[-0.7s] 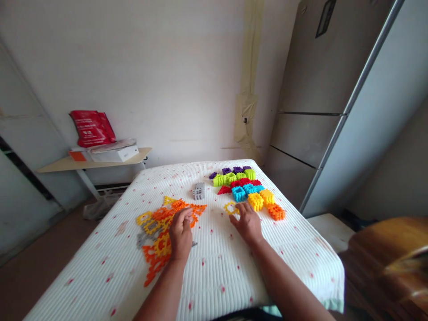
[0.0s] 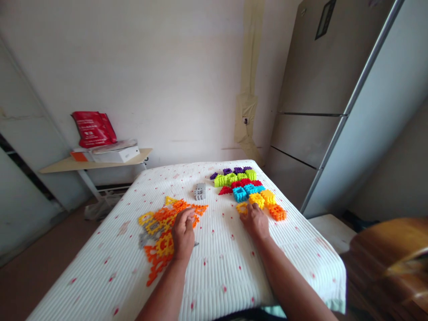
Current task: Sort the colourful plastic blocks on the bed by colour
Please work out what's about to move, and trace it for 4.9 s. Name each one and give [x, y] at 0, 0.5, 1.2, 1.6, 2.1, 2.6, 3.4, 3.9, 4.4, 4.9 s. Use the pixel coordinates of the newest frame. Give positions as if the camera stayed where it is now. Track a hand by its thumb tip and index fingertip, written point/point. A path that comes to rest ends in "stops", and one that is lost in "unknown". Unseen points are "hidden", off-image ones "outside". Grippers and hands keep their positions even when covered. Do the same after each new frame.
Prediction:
yellow triangle block: [169, 201] [169, 201] [168, 202] [199, 206] [222, 221] [228, 215] stops
yellow square frame block: [146, 218] [146, 218] [146, 218] [146, 218] [146, 218] [146, 218] [146, 218] [145, 220] [160, 209] [219, 230]
left hand: [189, 217]/[194, 210] [136, 224]/[142, 218] [169, 200]/[168, 201] [190, 206]/[197, 207] [215, 219]/[219, 216] [222, 217]/[226, 214] [194, 212]/[200, 207] [141, 225]/[146, 217] [159, 218]/[157, 205] [212, 235]/[215, 221]
right hand: [245, 212]/[245, 211] [230, 219]/[229, 224] [224, 226]/[225, 232] [229, 232]/[230, 237] [244, 231]/[245, 239] [243, 231]/[245, 238] [241, 233]/[244, 239] [241, 232]/[243, 239] [242, 230]/[244, 239] [240, 231]/[241, 235]

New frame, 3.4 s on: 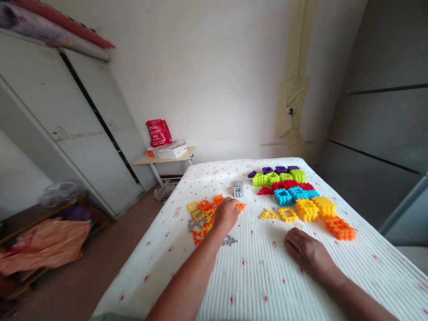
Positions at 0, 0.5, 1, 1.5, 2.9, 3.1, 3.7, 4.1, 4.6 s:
yellow square frame block: [193, 207] [192, 208] [203, 201] [259, 232] [287, 212] stops
left hand: [233, 208]/[238, 204] [190, 212]/[193, 205] [202, 209]/[201, 196] [251, 235]/[255, 222] [222, 219]/[225, 214] [219, 217]/[221, 213] [192, 218]/[190, 213] [197, 221]/[194, 213] [201, 218]/[196, 212]
right hand: [286, 241]/[288, 249] [285, 241]/[288, 249] [287, 239]/[289, 249] [284, 239]/[285, 243] [289, 218]/[290, 218] [289, 218]/[290, 218] [273, 228]/[268, 229] [272, 229]/[268, 233] [270, 232]/[271, 241]

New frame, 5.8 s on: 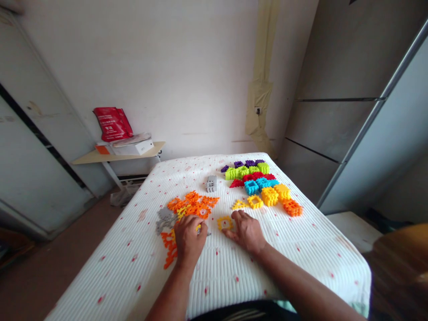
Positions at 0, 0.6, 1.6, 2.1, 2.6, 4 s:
yellow square frame block: [225, 223] [250, 199] [255, 200] stops
yellow triangle block: [182, 211] [182, 211] [182, 211] [178, 216] [225, 202] [239, 204]
left hand: [201, 222]/[203, 225] [189, 218]/[191, 219] [171, 215]/[174, 214] [179, 216]/[177, 219] [218, 206]/[218, 205] [235, 207]/[234, 206]
right hand: [226, 228]/[233, 222] [249, 206]/[251, 200] [246, 209]/[245, 210] [238, 220]/[241, 227] [250, 223]/[254, 231] [256, 220]/[259, 228]

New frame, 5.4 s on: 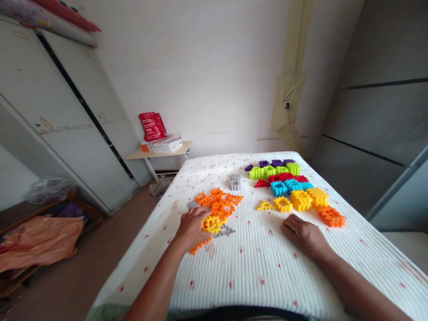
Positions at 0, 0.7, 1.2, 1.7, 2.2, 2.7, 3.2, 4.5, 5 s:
yellow square frame block: [212, 224] [260, 223] [266, 224] [280, 201] stops
yellow square frame block: hidden [208, 222] [208, 222] [208, 222] [208, 222] [208, 223] [209, 223] [251, 223] [258, 223]
left hand: [208, 233]/[211, 215] [255, 231]/[253, 218] [238, 211]/[241, 211] [236, 212]/[239, 212] [236, 212]/[239, 213] [216, 214]/[219, 212] [204, 232]/[205, 221] [244, 217]/[245, 211] [235, 210]/[239, 208]
right hand: [284, 225]/[286, 232] [286, 223]/[286, 231] [270, 229]/[274, 224] [277, 211]/[279, 205] [282, 206]/[285, 204] [278, 212]/[276, 208] [270, 228]/[272, 235] [276, 219]/[274, 226] [260, 228]/[264, 222]

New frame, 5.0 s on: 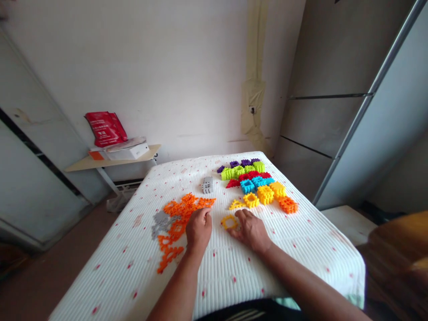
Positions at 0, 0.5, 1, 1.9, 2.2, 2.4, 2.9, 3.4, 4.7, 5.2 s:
yellow square frame block: [229, 223] [243, 202] [250, 197] stops
yellow square frame block: hidden hidden hidden [188, 233] [190, 232] [191, 230] [190, 230] [189, 229] [185, 231] [209, 221]
left hand: [207, 214]/[211, 211] [206, 215]/[210, 212] [207, 215]/[210, 212] [177, 231]/[187, 230] [186, 236]/[191, 231] [188, 234]/[191, 231] [185, 234]/[190, 232] [183, 233]/[189, 230] [174, 224]/[181, 217] [197, 213]/[201, 211]
right hand: [232, 228]/[235, 220] [240, 212]/[241, 205] [250, 201]/[252, 201] [232, 223]/[236, 230] [233, 222]/[237, 229] [233, 222]/[237, 229] [233, 222]/[237, 229] [232, 222]/[236, 229] [232, 221]/[235, 229] [231, 224]/[230, 226]

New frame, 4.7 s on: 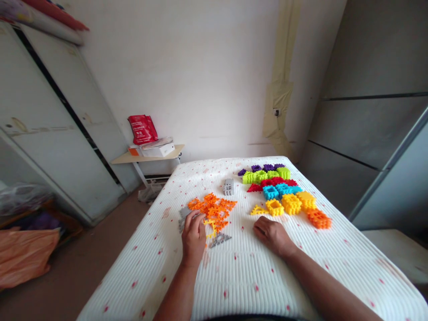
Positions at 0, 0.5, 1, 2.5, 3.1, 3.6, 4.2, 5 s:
yellow square frame block: [209, 229] [231, 223] [245, 222] [272, 204] stops
orange square frame block: [199, 226] [199, 226] [199, 226] [199, 226] [199, 226] [199, 226] [199, 228] [235, 227]
left hand: [199, 221]/[206, 215] [221, 214]/[224, 212] [234, 218]/[238, 216] [228, 219]/[234, 218] [228, 219]/[234, 218] [228, 221]/[235, 220] [200, 228]/[199, 220] [227, 223]/[232, 223]
right hand: [255, 227]/[257, 235] [253, 230]/[252, 231] [252, 226]/[253, 229] [272, 211]/[276, 207] [275, 208]/[279, 205] [271, 209]/[273, 205] [251, 235]/[257, 242] [256, 229]/[260, 237]

